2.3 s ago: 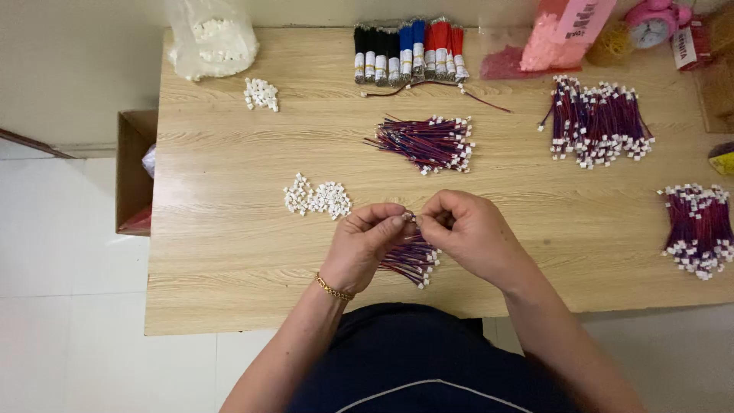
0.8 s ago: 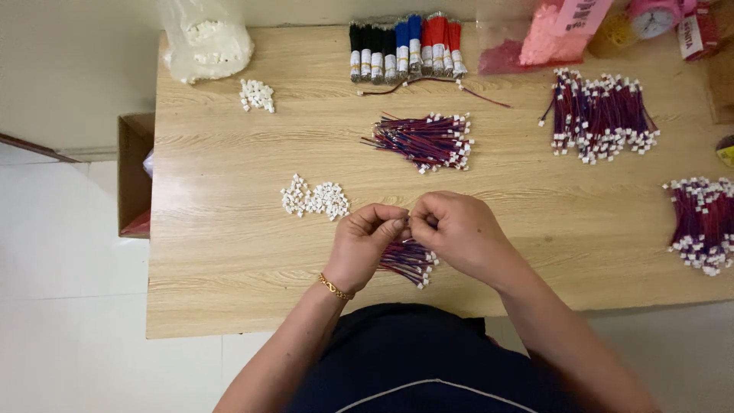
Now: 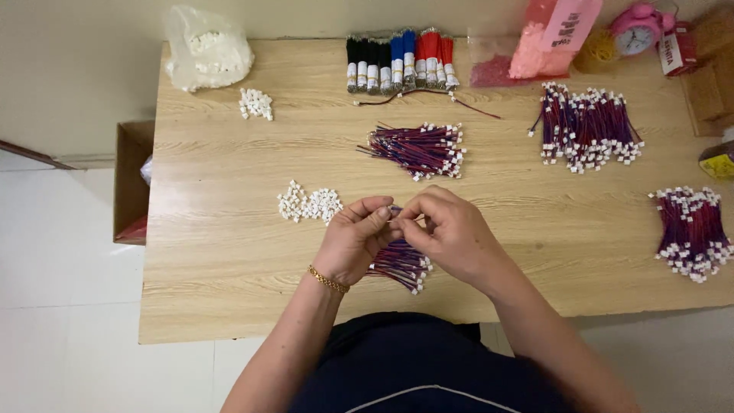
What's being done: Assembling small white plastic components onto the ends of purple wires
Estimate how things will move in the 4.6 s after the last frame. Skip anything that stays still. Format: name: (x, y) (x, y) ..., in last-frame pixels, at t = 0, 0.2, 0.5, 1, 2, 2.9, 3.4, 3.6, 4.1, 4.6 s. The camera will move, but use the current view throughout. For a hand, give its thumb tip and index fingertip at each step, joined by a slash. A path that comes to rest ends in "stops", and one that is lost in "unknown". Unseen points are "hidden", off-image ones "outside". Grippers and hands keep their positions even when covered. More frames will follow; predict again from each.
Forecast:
purple and red wire pair: (399, 211) (403, 213) (403, 213) (396, 229) hidden hidden hidden hidden hidden hidden
purple and red wire pair: hidden hidden hidden hidden (405, 180) (416, 190) (403, 201) (406, 195) (396, 194) (382, 230)
left hand: (386, 210)/(391, 203) (388, 214)/(392, 205) (389, 214)/(393, 207) (392, 233)/(394, 229) (406, 193)/(410, 168) (374, 201)/(378, 205) (393, 201)/(399, 201) (371, 192)/(380, 189) (384, 195)/(388, 198) (375, 233)/(375, 233)
right hand: (400, 223)/(402, 219) (405, 217)/(412, 218) (406, 212)/(414, 215) (398, 229)/(406, 230) (424, 193)/(422, 198) (460, 187)/(463, 182) (411, 200)/(411, 205) (415, 196)/(419, 204) (408, 193)/(408, 204) (390, 234)/(394, 234)

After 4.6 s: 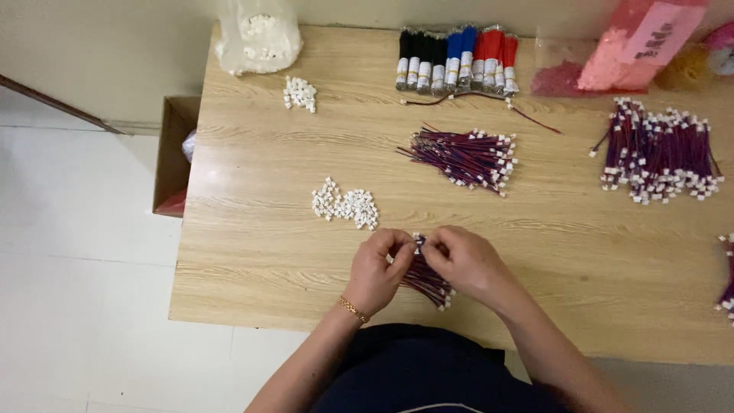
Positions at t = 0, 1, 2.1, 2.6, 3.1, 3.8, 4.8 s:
purple and red wire pair: (419, 243) (444, 216) (453, 241) (448, 231) (452, 221) (456, 225) hidden
small white plastic connector: hidden hidden (439, 235) (441, 229) (437, 217) (441, 222) hidden
left hand: (411, 245)/(410, 245) (334, 184)/(327, 184) (431, 230)/(439, 224) (435, 226)/(441, 221) (430, 213)/(437, 209) (433, 219)/(441, 214) (417, 244)/(417, 235)
right hand: (426, 248)/(430, 248) (447, 223)/(448, 224) (455, 247)/(464, 253) (448, 236)/(458, 242) (458, 236)/(458, 238) (464, 228)/(470, 239) (497, 199)/(505, 194)

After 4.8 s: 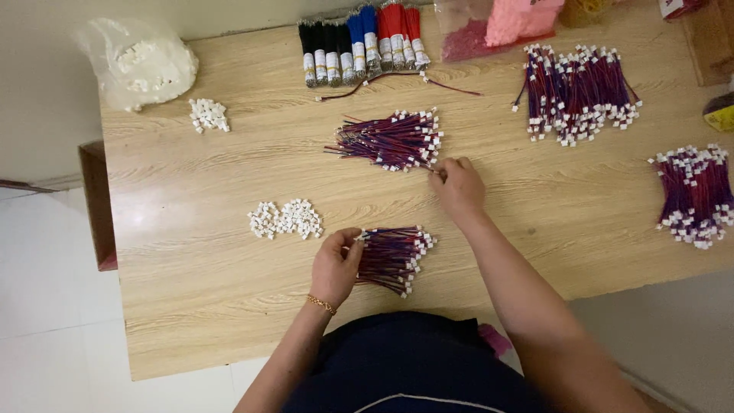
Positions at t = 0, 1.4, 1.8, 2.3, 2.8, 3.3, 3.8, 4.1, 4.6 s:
purple and red wire pair: (427, 168) (368, 229) (371, 223) (369, 222) (372, 238) (374, 235) (366, 239) stops
left hand: (360, 244)/(359, 234) (364, 233)/(369, 233) (356, 225)/(359, 218) (358, 224)/(360, 227) (333, 244)/(335, 235) (278, 240)/(269, 236) (321, 231)/(316, 220) (354, 236)/(360, 225) (356, 238)/(359, 228)
right hand: (432, 177)/(439, 170) (372, 231)/(377, 229) (376, 227)/(382, 228) (380, 222)/(377, 212) (377, 241)/(379, 240) (381, 240)/(382, 241) (371, 244)/(372, 247) (375, 244)/(376, 248) (372, 251)/(378, 251)

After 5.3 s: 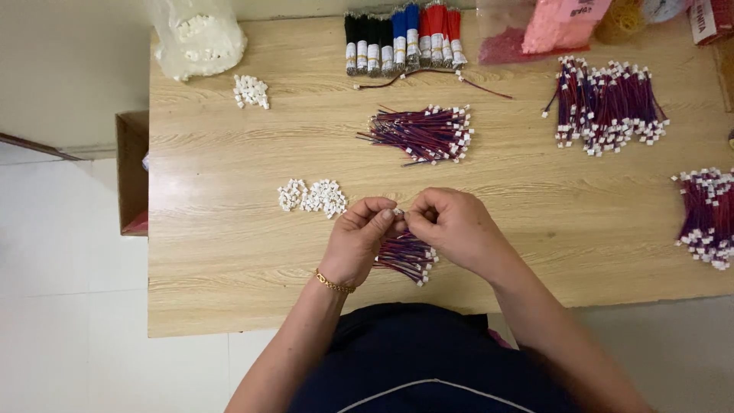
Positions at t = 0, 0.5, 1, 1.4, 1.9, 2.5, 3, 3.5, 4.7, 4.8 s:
purple and red wire pair: hidden hidden hidden hidden hidden hidden (424, 162) (413, 162) (429, 199) (432, 200)
left hand: (391, 212)/(393, 206) (396, 214)/(398, 209) (389, 203)/(393, 199) (392, 205)/(396, 199) (395, 203)/(398, 199) (385, 231)/(385, 228) (374, 233)/(375, 221) (379, 216)/(379, 204) (424, 205)/(426, 198) (424, 209)/(426, 203)
right hand: (408, 221)/(415, 224) (407, 217)/(416, 221) (408, 212)/(405, 209) (410, 210)/(418, 211) (414, 209)/(421, 211) (435, 201)/(438, 196) (442, 168)/(445, 158) (435, 164)/(435, 159) (436, 201)/(433, 190) (438, 201)/(432, 190)

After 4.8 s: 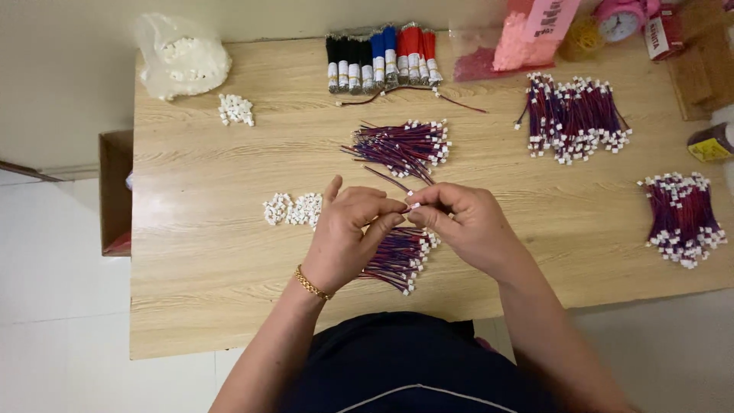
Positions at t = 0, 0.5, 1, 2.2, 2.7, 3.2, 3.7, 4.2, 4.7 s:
purple and red wire pair: (408, 208) (399, 201) (379, 214) (372, 249) (390, 228) (390, 219) (387, 225) stops
left hand: (401, 216)/(403, 211) (356, 217)/(361, 217) (373, 216)/(377, 219) (366, 251)/(368, 250) (335, 218)/(332, 211) (343, 211)/(340, 204) (384, 231)/(380, 216) (375, 231)/(376, 221) (380, 231)/(382, 223)
right hand: (414, 208)/(408, 198) (442, 187)/(440, 189) (387, 214)/(386, 215) (378, 249)/(379, 245) (394, 233)/(394, 234) (395, 225)/(395, 226) (391, 229)/(394, 233) stops

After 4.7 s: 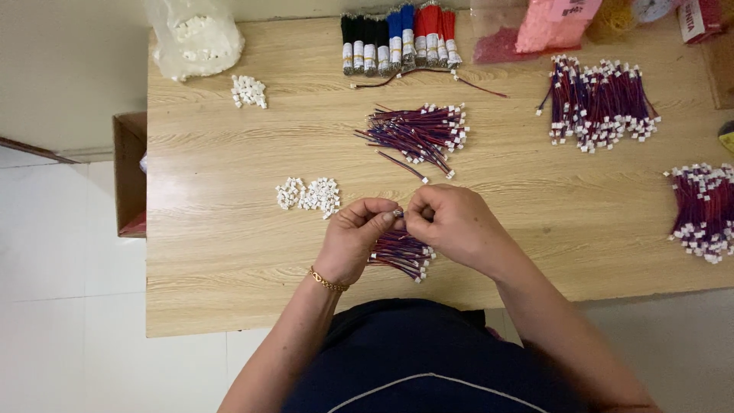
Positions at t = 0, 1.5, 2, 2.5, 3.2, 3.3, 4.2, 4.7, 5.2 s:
purple and red wire pair: (404, 213) (407, 196) (408, 199) (401, 210) hidden hidden hidden hidden hidden
purple and red wire pair: (403, 164) (403, 164) (403, 164) (403, 164) (402, 179) (410, 185) (418, 208) (395, 208) (391, 206)
small white plastic connector: (397, 213) (396, 196) (399, 198) hidden hidden hidden hidden hidden hidden
left hand: (394, 215)/(395, 207) (391, 200)/(395, 190) (394, 202)/(396, 193) (396, 214)/(398, 208) (390, 203)/(388, 186) (405, 193)/(402, 171) (383, 213)/(387, 214) (380, 203)/(390, 206) (381, 205)/(387, 210)
right hand: (406, 218)/(412, 220) (413, 199)/(418, 202) (412, 199)/(422, 203) (403, 215)/(413, 213) (427, 184)/(430, 180) (425, 189)/(429, 182) (444, 208)/(445, 186) (408, 213)/(408, 213) (400, 207)/(400, 214)

